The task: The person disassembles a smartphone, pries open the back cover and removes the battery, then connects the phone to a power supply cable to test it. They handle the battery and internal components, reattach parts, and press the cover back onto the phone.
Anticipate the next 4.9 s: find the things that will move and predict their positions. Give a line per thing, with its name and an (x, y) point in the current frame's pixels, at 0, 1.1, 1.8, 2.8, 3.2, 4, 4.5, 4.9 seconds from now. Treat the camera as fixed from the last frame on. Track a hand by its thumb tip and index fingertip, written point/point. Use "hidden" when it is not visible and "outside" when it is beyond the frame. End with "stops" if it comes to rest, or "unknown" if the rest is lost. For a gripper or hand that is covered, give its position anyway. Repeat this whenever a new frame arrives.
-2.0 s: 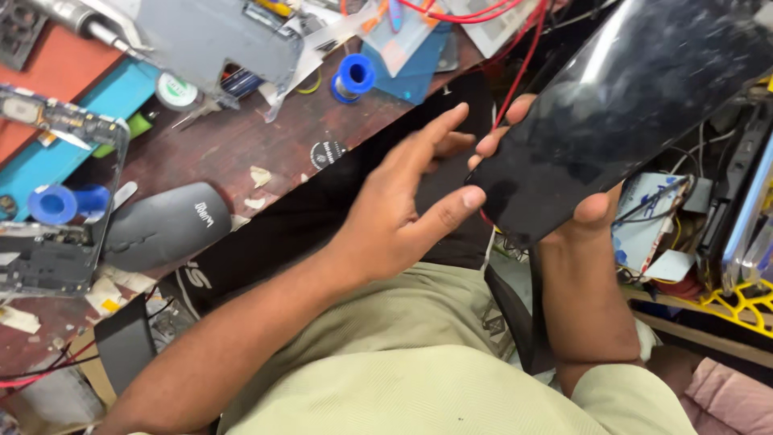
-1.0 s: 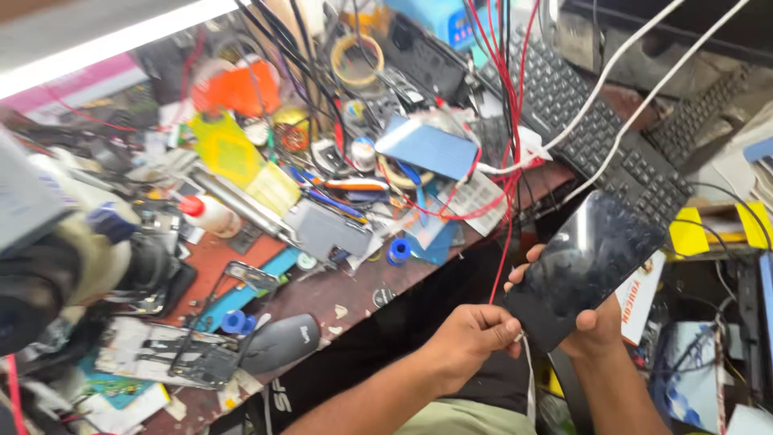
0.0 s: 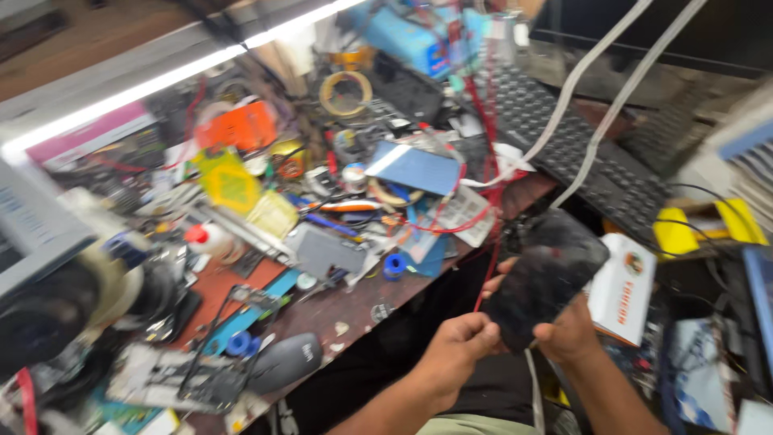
black smartphone with open back: (545, 280) (582, 284) (494, 293) (394, 364) (395, 358) (408, 336) (351, 334) outside
loose white battery with yellow edge: hidden hidden hidden (418, 374) (415, 369) (458, 319) (492, 316) (486, 357)
left hand: (499, 328)/(500, 342) (513, 322)/(503, 343) (472, 316)/(478, 281) (381, 353)/(389, 341) (383, 351)/(391, 336) (407, 330)/(413, 309) (309, 337)/(315, 316) outside
right hand: (540, 333)/(514, 264) (564, 340)/(536, 265) (490, 331)/(498, 275) (427, 375)/(406, 335) (427, 371)/(404, 330) (452, 310)/(432, 292) (487, 320)/(456, 275) (485, 352)/(467, 336)

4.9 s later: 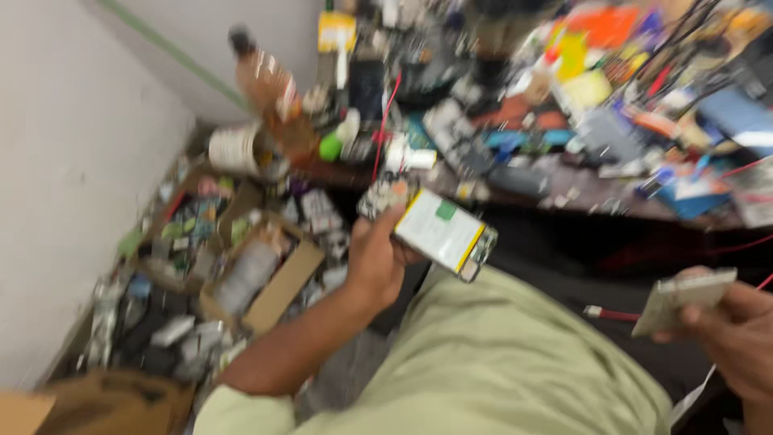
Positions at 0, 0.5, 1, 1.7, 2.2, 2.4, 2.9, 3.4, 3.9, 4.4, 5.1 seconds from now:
black smartphone with open back: (429, 226) (505, 273) (507, 286) (508, 297) (483, 268) (444, 275) (414, 255) (426, 243) (498, 257) (544, 275) (560, 299)
loose white battery with yellow edge: (682, 302) (704, 303) (678, 279) (655, 289) (549, 237) (460, 199) (440, 181) stops
left hand: (400, 207)/(413, 198) (477, 249)/(492, 253) (491, 263)/(504, 262) (497, 283)/(511, 277) (481, 277)/(486, 251) (443, 281)/(446, 249) (404, 258)/(407, 244) (412, 257)/(420, 239) (406, 286)/(423, 247) (506, 294)/(514, 256) (549, 316)/(563, 286)
right hand: (684, 298)/(670, 282) (729, 301)/(703, 301) (701, 288)/(679, 282) (682, 290)/(663, 295) (555, 242)/(558, 228) (477, 212)/(468, 201) (436, 205)/(433, 189) (442, 257)/(443, 202) (498, 298)/(495, 247) (535, 318)/(567, 254) (655, 318)/(645, 281)

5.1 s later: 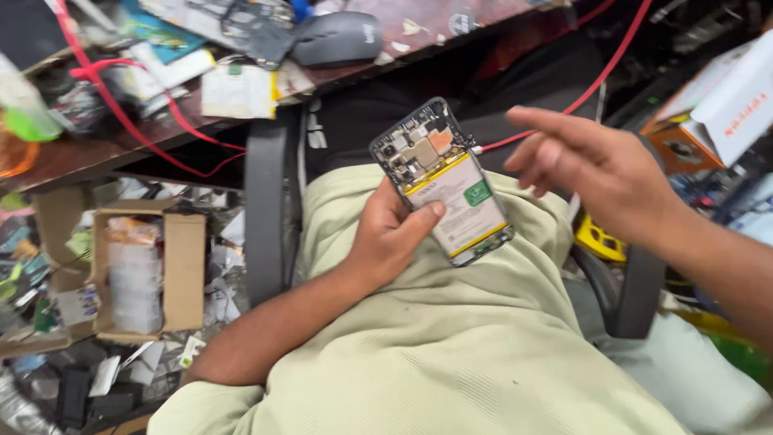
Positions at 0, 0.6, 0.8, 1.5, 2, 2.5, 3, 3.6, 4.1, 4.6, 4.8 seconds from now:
black smartphone with open back: (442, 181) (479, 209) (486, 212) (504, 213) (473, 218) (461, 213) (449, 208) (443, 204) (488, 184) (526, 189) (520, 192)
left hand: (438, 208)/(440, 162) (478, 225)/(486, 182) (486, 230)/(492, 184) (505, 236)/(507, 188) (475, 228)/(473, 195) (459, 220)/(463, 184) (442, 210)/(440, 174) (435, 205)/(436, 159) (503, 197)/(505, 152) (524, 213)/(517, 150) (515, 218)/(509, 158)
right hand: (541, 162)/(521, 115) (537, 189)/(508, 186) (526, 202)/(511, 188) (540, 195)/(515, 185) (501, 198)/(487, 191) (492, 194)/(479, 185) (487, 191)/(470, 178) (483, 189)/(462, 173) (521, 176)/(507, 159) (553, 185)/(541, 162) (549, 187)/(534, 165)

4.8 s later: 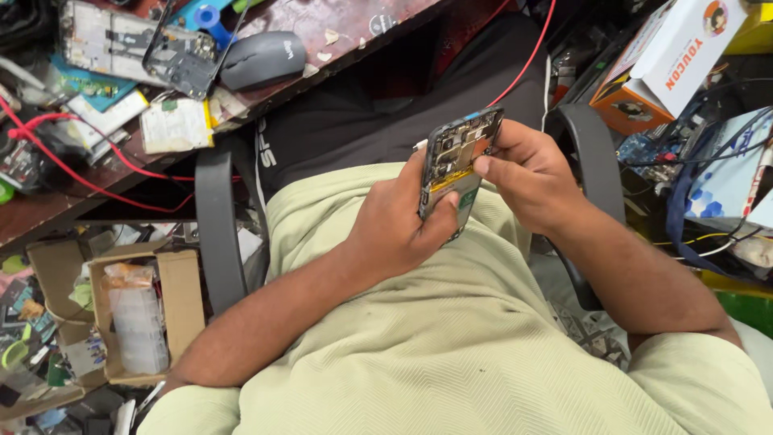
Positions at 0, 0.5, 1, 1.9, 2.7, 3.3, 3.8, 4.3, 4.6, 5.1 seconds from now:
black smartphone with open back: (455, 175) (458, 177) (467, 149) (450, 167) (421, 160) (410, 162) (418, 145) (362, 95) (330, 105) (333, 119)
red charging cable: (535, 51) (535, 51) (535, 51) (535, 51) (535, 51) (529, 32) (547, 70) (520, 24) (486, 58) (482, 106)
left hand: (451, 201)/(436, 143) (450, 198)/(434, 139) (440, 192)/(471, 153) (430, 186)/(414, 110) (414, 164)/(410, 125) (420, 142)/(421, 115) (423, 162)/(413, 100) (365, 113)/(344, 79) (341, 121)/(306, 83) (337, 130)/(324, 97)
right hand: (485, 165)/(467, 146) (481, 158)/(469, 142) (497, 135)/(490, 102) (479, 176)/(457, 155) (461, 171)/(453, 160) (484, 105)/(477, 99) (467, 147)/(460, 126) (467, 125)/(465, 118) (427, 155)/(414, 131) (415, 155)/(402, 136)

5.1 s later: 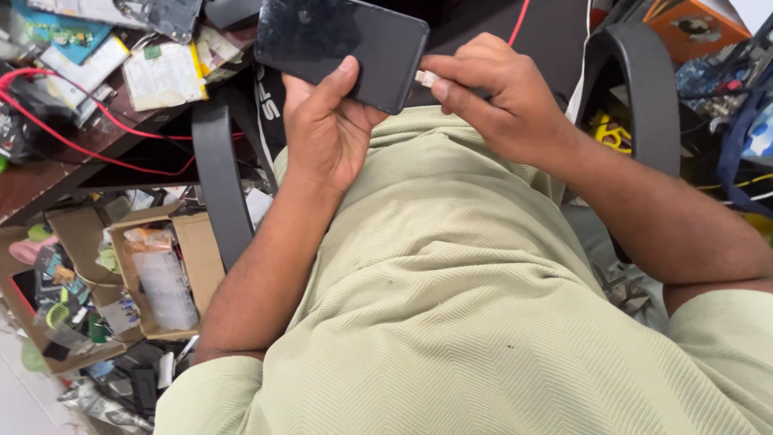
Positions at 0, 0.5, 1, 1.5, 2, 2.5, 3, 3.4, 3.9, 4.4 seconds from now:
black smartphone with open back: (342, 51) (323, 50) (340, 42) (364, 65) (374, 60) (377, 55) (379, 52) (382, 49) (387, 46) (390, 42)
red charging cable: (521, 22) (524, 29) (535, 6) outside outside outside outside outside outside outside
left hand: (348, 63)/(329, 24) (361, 80)/(286, 33) (376, 82)/(301, 35) (396, 100)/(339, 60) (404, 97)/(358, 56) (402, 88)/(363, 50) (406, 84)/(360, 35) (409, 80)/(364, 30) (412, 78)/(366, 24) (412, 75)/(364, 12)
right hand: (439, 89)/(424, 66) (437, 97)/(428, 75) (445, 92)/(435, 80) (443, 108)/(437, 37) (446, 104)/(438, 38) (441, 99)/(435, 40) (440, 96)/(434, 38) (440, 93)/(436, 34) (443, 91)/(438, 31) (446, 87)/(442, 26)

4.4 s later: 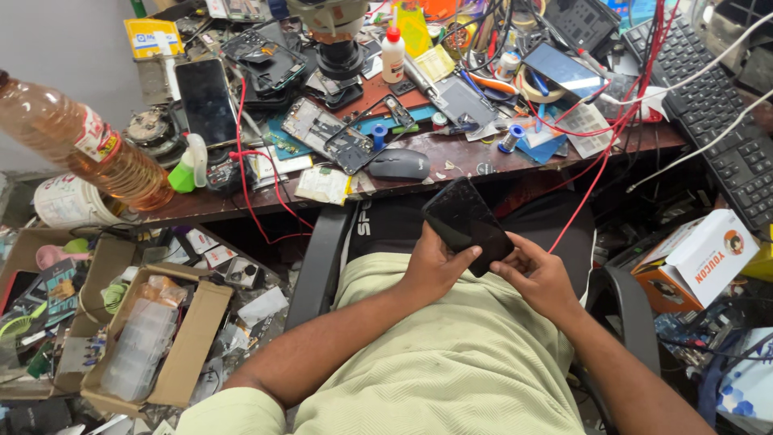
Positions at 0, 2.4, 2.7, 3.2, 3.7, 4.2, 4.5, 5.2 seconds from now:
black smartphone with open back: (467, 226) (436, 231) (454, 228) (465, 228) (596, 147) (576, 181) (540, 250) (531, 268)
red charging cable: (589, 193) (651, 206) (651, 206) (651, 206) (595, 229) (656, 159) (617, 180) (579, 199)
left hand: (478, 248)/(460, 205) (450, 252)/(427, 217) (465, 252)/(446, 220) (479, 251)/(462, 218) (484, 267)/(479, 237) (489, 267)/(482, 228) (489, 263)/(474, 240) (484, 274)/(489, 273)

